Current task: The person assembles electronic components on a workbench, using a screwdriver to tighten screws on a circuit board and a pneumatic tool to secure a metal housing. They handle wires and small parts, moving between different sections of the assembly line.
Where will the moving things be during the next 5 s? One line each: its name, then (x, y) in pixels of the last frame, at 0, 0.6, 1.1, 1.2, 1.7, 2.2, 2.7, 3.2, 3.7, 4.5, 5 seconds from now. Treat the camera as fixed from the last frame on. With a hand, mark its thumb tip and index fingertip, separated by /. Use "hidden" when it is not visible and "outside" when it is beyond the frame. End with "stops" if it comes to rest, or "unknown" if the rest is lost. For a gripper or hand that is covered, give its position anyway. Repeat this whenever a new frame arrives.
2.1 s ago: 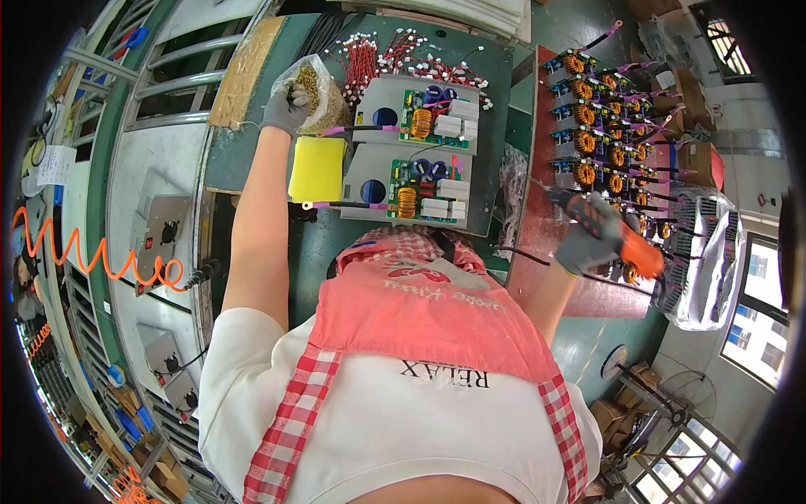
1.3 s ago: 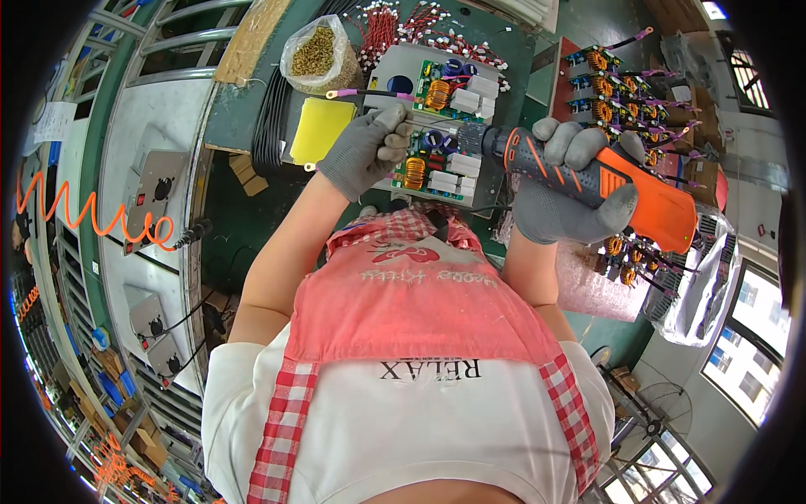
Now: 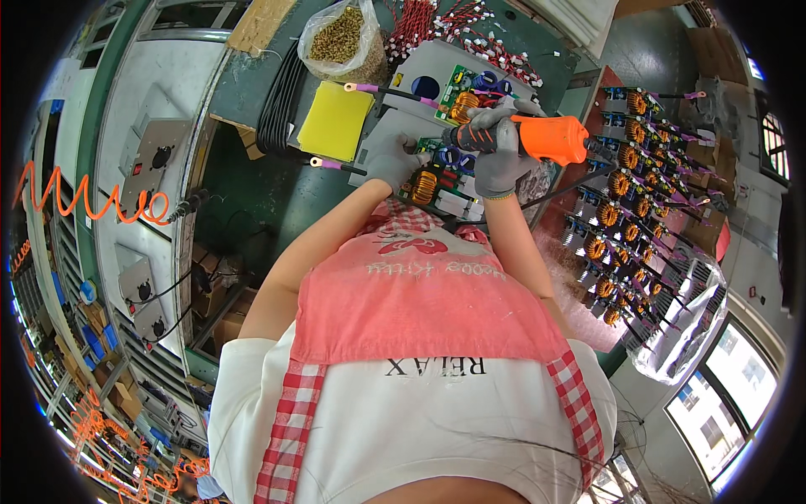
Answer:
orange and black electric screwdriver: (516, 137) (482, 124) (549, 207) (566, 264) (520, 381) (537, 387) (574, 345) (574, 326) (574, 289) (565, 268) (546, 241)
left hand: (426, 158)/(410, 146) (432, 157)/(426, 145) (407, 137)/(415, 133) (408, 141)/(419, 136) (424, 206)/(429, 213) (435, 206)/(437, 218) (458, 215)/(459, 228) (467, 221)/(469, 240) (460, 193)/(457, 202) (438, 193)/(440, 196) (442, 201)/(445, 200)
right hand: (502, 121)/(520, 102) (441, 130)/(450, 111) (528, 181)/(558, 158) (558, 250)/(587, 218) (519, 394)/(557, 358) (537, 395)/(574, 363) (586, 348)/(606, 318) (585, 330)/(593, 301) (577, 283)/(590, 263) (559, 257)/(575, 241) (532, 230)/(543, 213)

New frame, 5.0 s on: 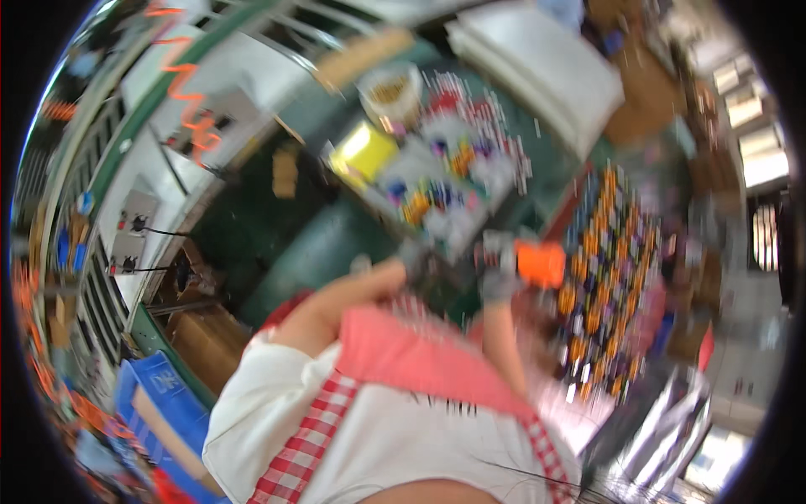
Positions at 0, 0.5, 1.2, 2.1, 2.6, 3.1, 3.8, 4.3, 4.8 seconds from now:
orange and black electric screwdriver: (519, 261) (492, 231) (519, 250) (471, 243) (474, 253) (462, 211) (459, 197) (439, 194) (504, 203)
left hand: (434, 246)/(437, 246) (441, 226)/(445, 243) (432, 245)/(437, 250) (395, 202)/(401, 214) (394, 210)/(402, 218) (386, 211)/(389, 221) (396, 207)/(403, 222) (398, 211)/(402, 217) (390, 214)/(399, 219)
right hand: (507, 246)/(518, 236) (473, 231)/(485, 211) (511, 239)/(521, 219) (476, 237)/(488, 203) (479, 253)/(488, 217) (461, 210)/(474, 181) (446, 188)/(460, 171) (406, 195)/(414, 179) (501, 205)/(515, 170)

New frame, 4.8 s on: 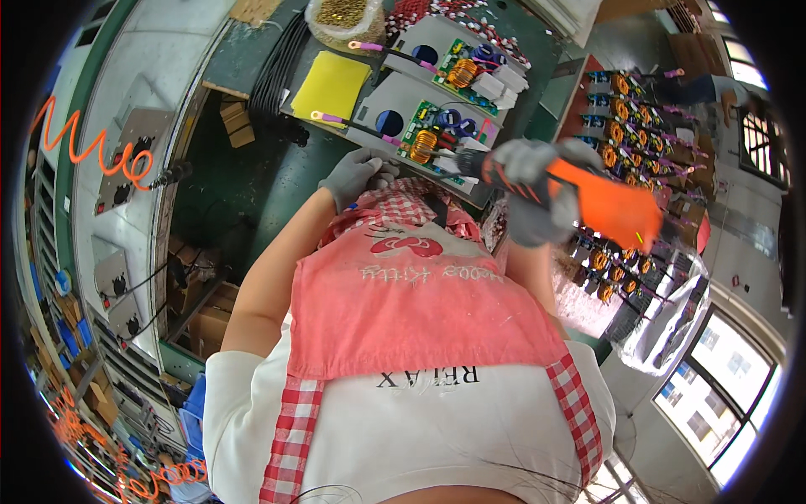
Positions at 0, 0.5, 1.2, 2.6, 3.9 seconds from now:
orange and black electric screwdriver: (564, 190) (614, 260) (618, 236) (566, 160) (631, 176)
left hand: (380, 158)/(391, 159) (464, 141)/(466, 160) (468, 134)/(476, 150) (442, 129)/(447, 138) (465, 93)/(471, 101)
right hand: (561, 193)/(573, 139) (625, 294)/(659, 243) (629, 262)/(648, 215) (541, 140)/(561, 128) (639, 179)/(649, 138)

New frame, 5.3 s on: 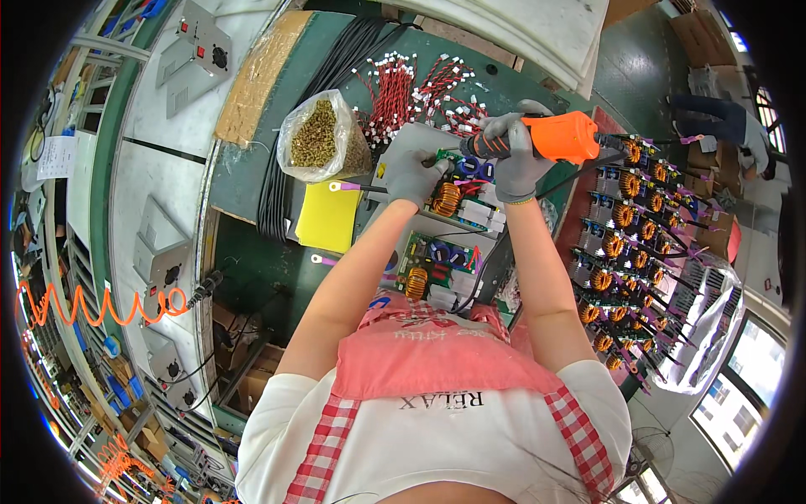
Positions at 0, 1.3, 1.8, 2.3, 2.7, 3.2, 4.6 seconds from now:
orange and black electric screwdriver: (531, 139) (502, 118) (489, 104) (597, 391) (577, 428) (575, 409) (548, 248)
left hand: (445, 165)/(430, 161) (447, 163)/(434, 159) (448, 162)/(434, 158) (441, 197)/(454, 194) (462, 243)/(465, 263) (463, 250)/(466, 265) (417, 244)/(425, 243)
right hand: (513, 124)/(525, 104) (473, 112)/(479, 95) (455, 106)/(465, 90) (609, 410)/(645, 379) (587, 441)/(621, 420) (586, 421)/(615, 393) (521, 239)/(529, 224)

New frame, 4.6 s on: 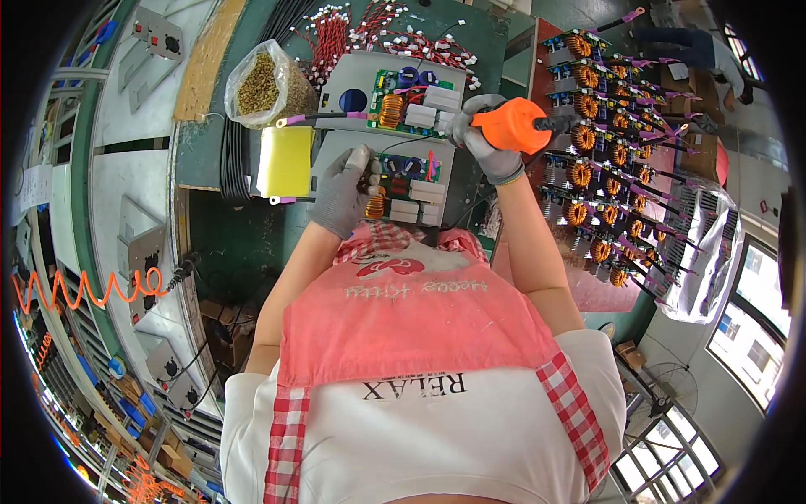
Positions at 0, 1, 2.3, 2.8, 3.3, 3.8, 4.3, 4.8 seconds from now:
orange and black electric screwdriver: (499, 126) (509, 160) (428, 84) (420, 53) (499, 208) (550, 210) (573, 94) (547, 79)
left hand: (362, 153)/(371, 153) (337, 159)/(350, 170) (323, 177)/(333, 167) (313, 178)/(325, 171) (332, 166)/(346, 170) (366, 153)/(379, 162) (377, 126)/(393, 140) (326, 127)/(319, 139)
right hand: (467, 124)/(470, 103) (506, 188)/(490, 120) (374, 100)/(365, 76) (375, 63)/(376, 43) (484, 265)/(467, 195) (563, 251)/(573, 177) (548, 68)/(565, 47) (527, 54)/(542, 44)

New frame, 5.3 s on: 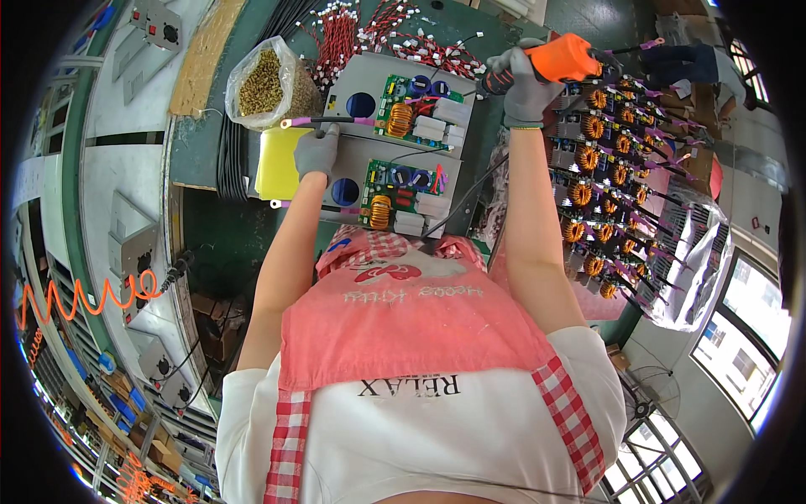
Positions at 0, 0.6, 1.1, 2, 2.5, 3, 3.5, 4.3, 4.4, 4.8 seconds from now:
orange and black electric screwdriver: (539, 66) (597, 240) (491, 206) (459, 193) stops
black cable with pink-sleeved lug: (329, 120) (329, 120) (329, 120) (329, 120) (329, 120) (346, 100) (335, 99) (339, 121) stops
red and black wire with white connectors: hidden hidden hidden hidden hidden hidden hidden hidden (426, 45) outside
left hand: (336, 125)/(325, 136) (244, 83)/(257, 80) (259, 161)/(265, 141) (314, 187)/(321, 187) (316, 194)/(319, 197) (316, 200)/(315, 206) (293, 159)/(288, 155) (328, 51)/(318, 51) (328, 49)/(318, 49) (320, 23)/(318, 23)
right hand: (515, 51)/(521, 43) (603, 213)/(610, 203) (508, 221)/(497, 206) (292, 202)/(313, 193) (307, 167)/(322, 159) (325, 104)/(344, 101) (328, 97)/(339, 94) (425, 54)/(434, 52) (425, 54)/(433, 51) (454, 13)/(447, 14)

